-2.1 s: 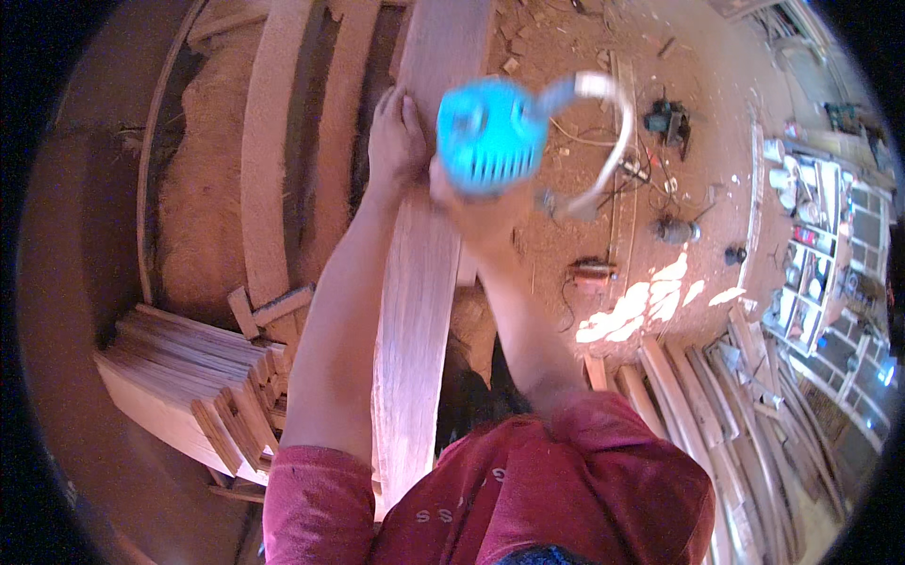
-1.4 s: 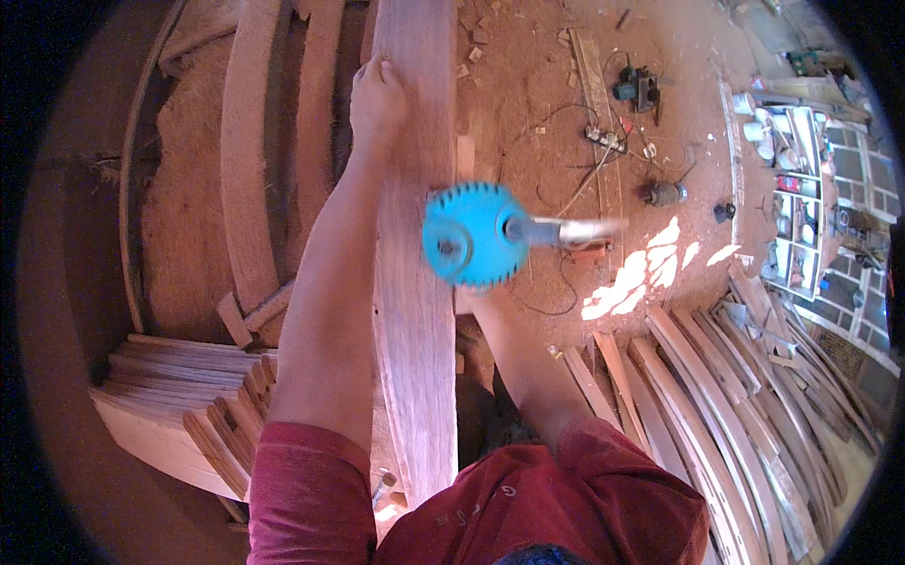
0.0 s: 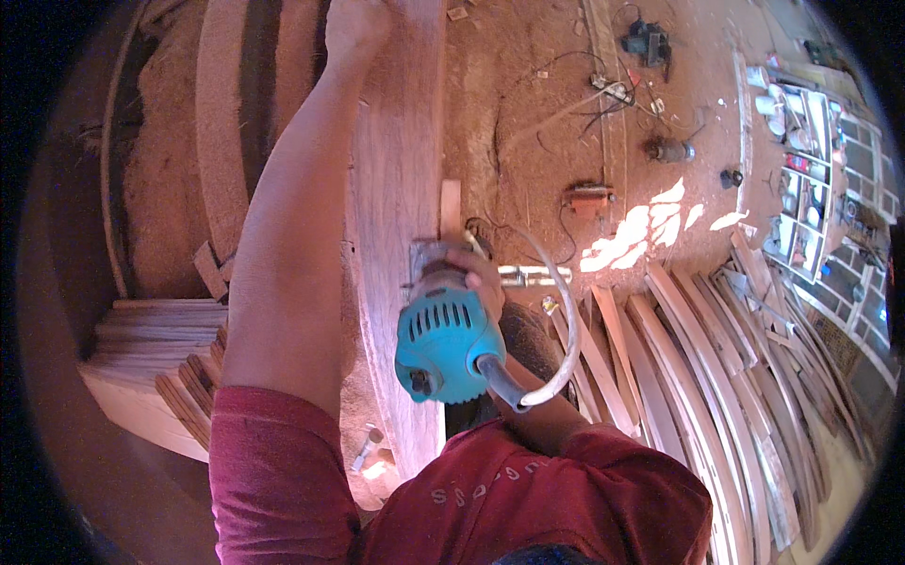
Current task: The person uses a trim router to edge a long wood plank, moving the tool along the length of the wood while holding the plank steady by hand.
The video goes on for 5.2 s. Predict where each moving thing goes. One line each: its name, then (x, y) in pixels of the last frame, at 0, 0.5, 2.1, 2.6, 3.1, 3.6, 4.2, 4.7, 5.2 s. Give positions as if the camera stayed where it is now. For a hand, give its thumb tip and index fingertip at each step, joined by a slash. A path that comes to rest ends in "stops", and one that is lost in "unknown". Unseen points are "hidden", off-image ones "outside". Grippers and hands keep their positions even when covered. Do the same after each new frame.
blue trim router: (447, 328) (450, 69) (482, 4) outside outside hidden hidden outside (439, 95)
left hand: outside outside outside (362, 1)/outside (360, 5)/outside (359, 18)/(348, 9) (363, 21)/(351, 17) (331, 7)/(324, 6) (357, 392)/(349, 378)
right hand: (429, 315)/(448, 275) (376, 101)/(457, 47) (401, 21)/outside outside outside unknown

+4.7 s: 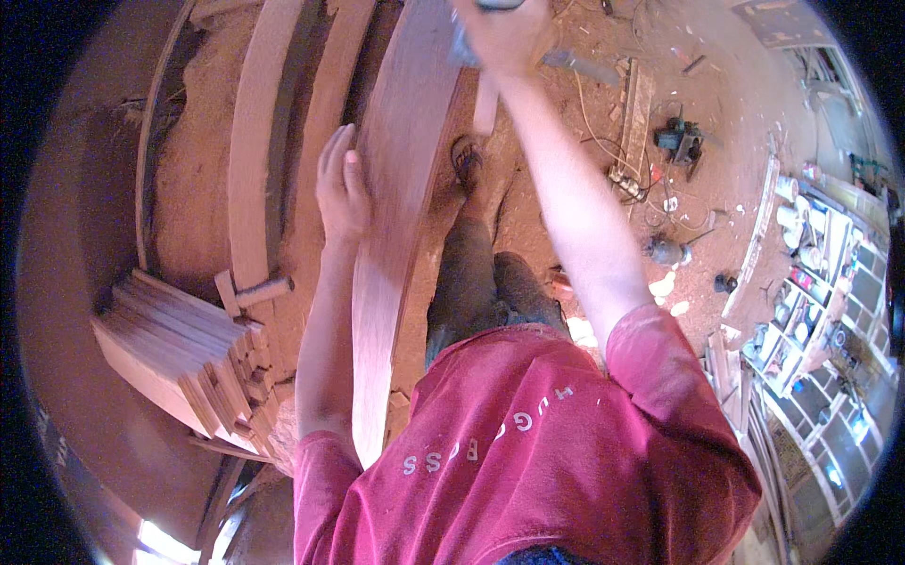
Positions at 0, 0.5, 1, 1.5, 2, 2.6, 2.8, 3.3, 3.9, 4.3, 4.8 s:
blue trim router: (491, 14) (409, 279) (383, 401) (375, 455) (369, 469) (380, 449) (392, 425) (396, 368) (378, 468) (372, 471) (384, 441)
left hand: (350, 150)/(350, 129) (322, 408)/(319, 394) (383, 447)/(350, 431) (335, 417)/(333, 398) (341, 401)/(337, 380) (343, 401)/(340, 380) (344, 411)/(343, 389) (342, 414)/(339, 393) (342, 409)/(339, 387) stops
right hand: outside (373, 310)/(420, 275) (360, 412)/(394, 399) (353, 461)/(381, 455) (351, 469)/(375, 468) (356, 444)/(384, 446) (363, 416)/(403, 427) (360, 363)/(409, 366) (361, 460)/(380, 459) (373, 464)/(383, 458) (358, 434)/(375, 436)

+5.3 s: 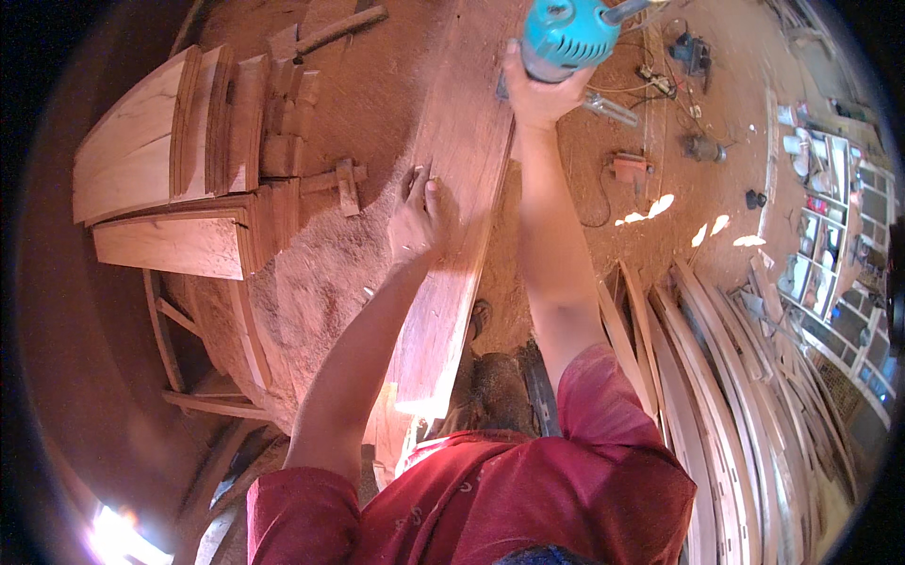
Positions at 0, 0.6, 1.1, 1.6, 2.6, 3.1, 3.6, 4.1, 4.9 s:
blue trim router: (561, 42) (558, 53) (457, 417) (442, 474) (444, 467) (449, 451) (454, 433) (457, 417) (468, 359)
left hand: (431, 181)/(422, 169) (437, 180)/(429, 164) (436, 167)/(438, 166) (427, 158)/(427, 151) (440, 166)/(437, 155) (433, 166)/(432, 157) (435, 167)/(435, 164) stops
right hand: (501, 48)/(584, 35) (524, 23)/(593, 20) (446, 403)/(456, 385) (446, 452)/(452, 448) (449, 443)/(460, 443) (441, 427)/(466, 425) (457, 409)/(471, 408) (468, 388)/(475, 386) (474, 330)/(473, 311)

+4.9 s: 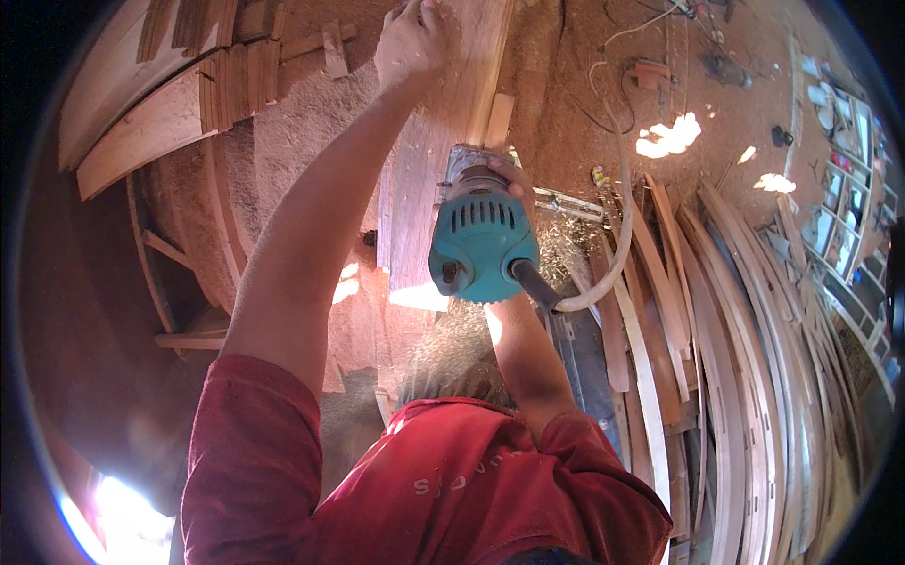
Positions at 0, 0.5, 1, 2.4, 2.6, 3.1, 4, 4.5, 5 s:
blue trim router: (482, 233) (502, 182) (522, 94) outside hidden hidden outside (771, 12) outside
long curved wood plank: (464, 71) (464, 71) (464, 71) (464, 71) (464, 71) (464, 71) (464, 71) hidden outside
left hand: (426, 1)/(427, 8) (427, 2)/outside (428, 8)/(419, 2) (428, 32)/(419, 17) (427, 35)/(418, 20) (416, 55)/(404, 42) unknown
right hand: (488, 193)/(487, 173) (530, 139)/(504, 124) (473, 82)/(479, 67) unknown

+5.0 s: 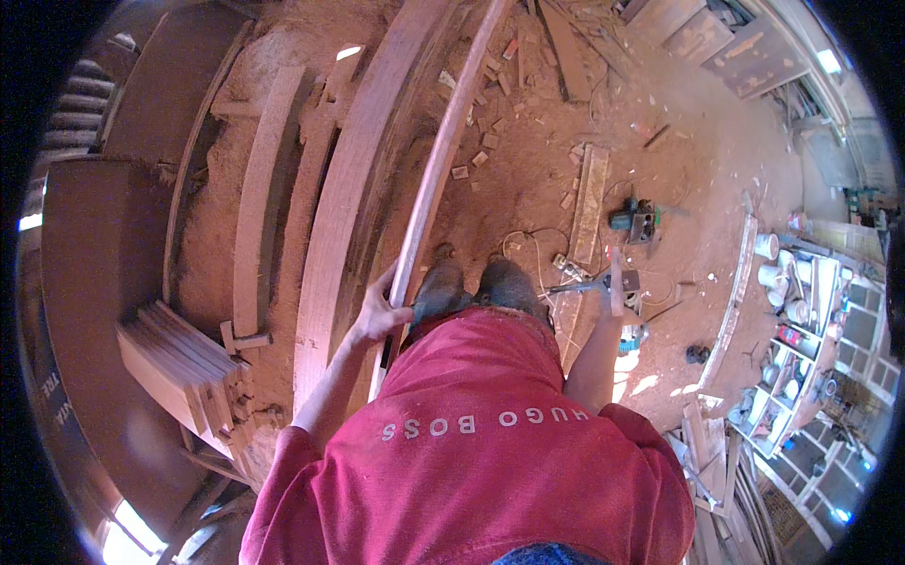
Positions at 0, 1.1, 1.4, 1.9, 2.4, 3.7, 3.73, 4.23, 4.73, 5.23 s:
blue trim router: (629, 314) (646, 272) (641, 262) (584, 218) (530, 225) (489, 288) (487, 291) (494, 335) (500, 386) (501, 398)
long curved wood plank: (426, 205) (277, 391) (306, 546) outside outside outside outside outside outside outside
left hand: (414, 312)/(405, 259) (377, 439)/(310, 420) (370, 527)/(307, 526) outside outside outside outside outside outside outside
right hand: (634, 271)/(632, 261) (650, 240)/(630, 222) (633, 223)/(606, 211) (541, 184)/(512, 191) (474, 192)/(450, 209) (464, 293)/(448, 316) (465, 296)/(448, 318) (490, 337)/(463, 352) (505, 388)/(468, 394) (510, 402)/(470, 404)

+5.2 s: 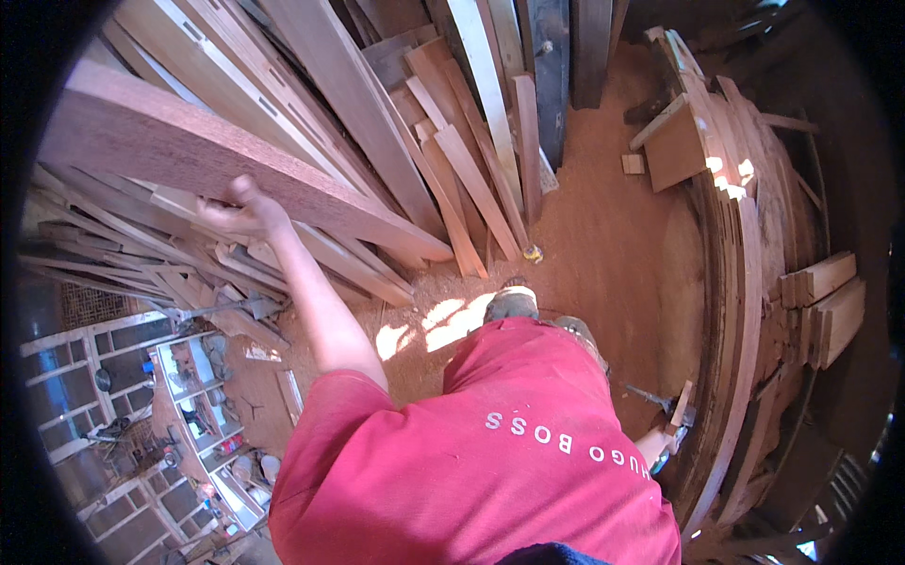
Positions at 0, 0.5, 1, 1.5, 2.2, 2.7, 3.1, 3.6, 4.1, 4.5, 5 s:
blue trim router: (674, 431) (662, 452) (633, 485) hidden hidden (609, 525) (578, 525) (588, 532) outside outside (690, 556)
long curved wood plank: (226, 162) (297, 71) (332, 58) (384, 116) hidden hidden hidden hidden hidden hidden hidden
left hand: (235, 175)/(192, 192) (318, 43)/(249, 48) (334, 18)/(283, 14) (428, 102)/(395, 89) (703, 270)/(710, 258) (734, 408)/(756, 410) (730, 401)/(751, 405) (725, 387)/(744, 391) (729, 396)/(745, 400) (737, 388)/(745, 382) (721, 515)/(721, 510)
right hand: (677, 441)/(682, 404) (672, 446)/(677, 410) (665, 467)/(667, 433) unknown

